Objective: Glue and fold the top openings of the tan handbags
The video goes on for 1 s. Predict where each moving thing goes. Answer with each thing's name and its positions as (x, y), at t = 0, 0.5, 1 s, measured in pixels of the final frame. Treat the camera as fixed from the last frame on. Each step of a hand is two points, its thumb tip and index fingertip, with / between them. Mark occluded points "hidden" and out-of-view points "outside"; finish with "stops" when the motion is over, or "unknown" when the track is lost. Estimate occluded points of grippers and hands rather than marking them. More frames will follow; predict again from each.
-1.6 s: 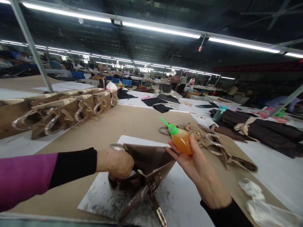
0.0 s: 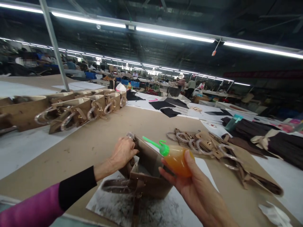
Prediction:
left hand: (136, 150)/(131, 154) (130, 145)/(125, 136) (136, 151)/(134, 151)

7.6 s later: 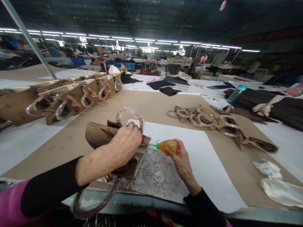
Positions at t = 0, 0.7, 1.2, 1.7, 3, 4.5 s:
tan handbag with wrapped handles: (121, 150) (118, 158) (118, 159) (117, 158) (117, 158) (119, 151)
amber glue bottle with green nozzle: (169, 148) (169, 153) (168, 156) (166, 160) (166, 174) hidden
left hand: (131, 145)/(134, 138) (127, 151)/(131, 146) (124, 153)/(130, 147) (126, 153)/(130, 146) (126, 154)/(130, 146) (131, 142)/(130, 139)
right hand: (167, 147)/(172, 141) (169, 150)/(170, 147) (169, 153)/(169, 150) (167, 158)/(167, 154) (168, 170)/(166, 167) unknown

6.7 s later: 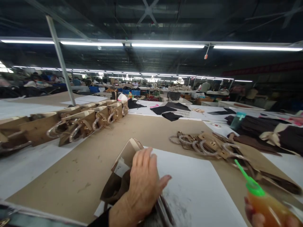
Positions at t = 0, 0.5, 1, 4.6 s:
tan handbag with wrapped handles: (128, 186) (136, 174) (151, 185) (146, 183)
left hand: (163, 180)/(157, 166) (153, 169)/(155, 147) (136, 195)/(152, 187) (158, 156)/(160, 156)

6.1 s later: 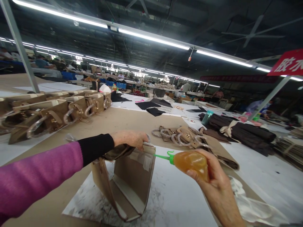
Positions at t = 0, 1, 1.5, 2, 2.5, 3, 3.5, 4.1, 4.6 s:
tan handbag with wrapped handles: (127, 178) (128, 179) (128, 181) (122, 190) (114, 201) (111, 209) (105, 213) stops
amber glue bottle with green nozzle: (190, 164) (187, 191) (181, 210) (180, 201) (169, 186) (167, 196) (165, 203) (163, 210) outside
right hand: (190, 166)/(197, 153) (184, 196)/(188, 177) (178, 211)/(181, 192) (180, 200)/(181, 188) (169, 185)/(172, 180) (166, 193)/(169, 186) (165, 198)/(166, 195) (163, 205)/(164, 201) (158, 225)/(159, 217)

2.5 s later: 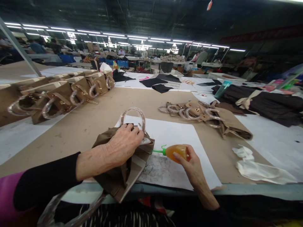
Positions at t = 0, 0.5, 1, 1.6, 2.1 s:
tan handbag with wrapped handles: (124, 164) (122, 169) (118, 172) stops
amber glue bottle with green nozzle: (176, 153) (173, 161) (171, 166) (170, 171) (165, 185)
left hand: (131, 141)/(138, 137) (128, 149)/(135, 144) (126, 154)/(133, 148) stops
right hand: (175, 152)/(179, 148) (173, 158)/(176, 153) (172, 162)/(172, 160) (170, 167)/(171, 164) (165, 181)/(166, 175)

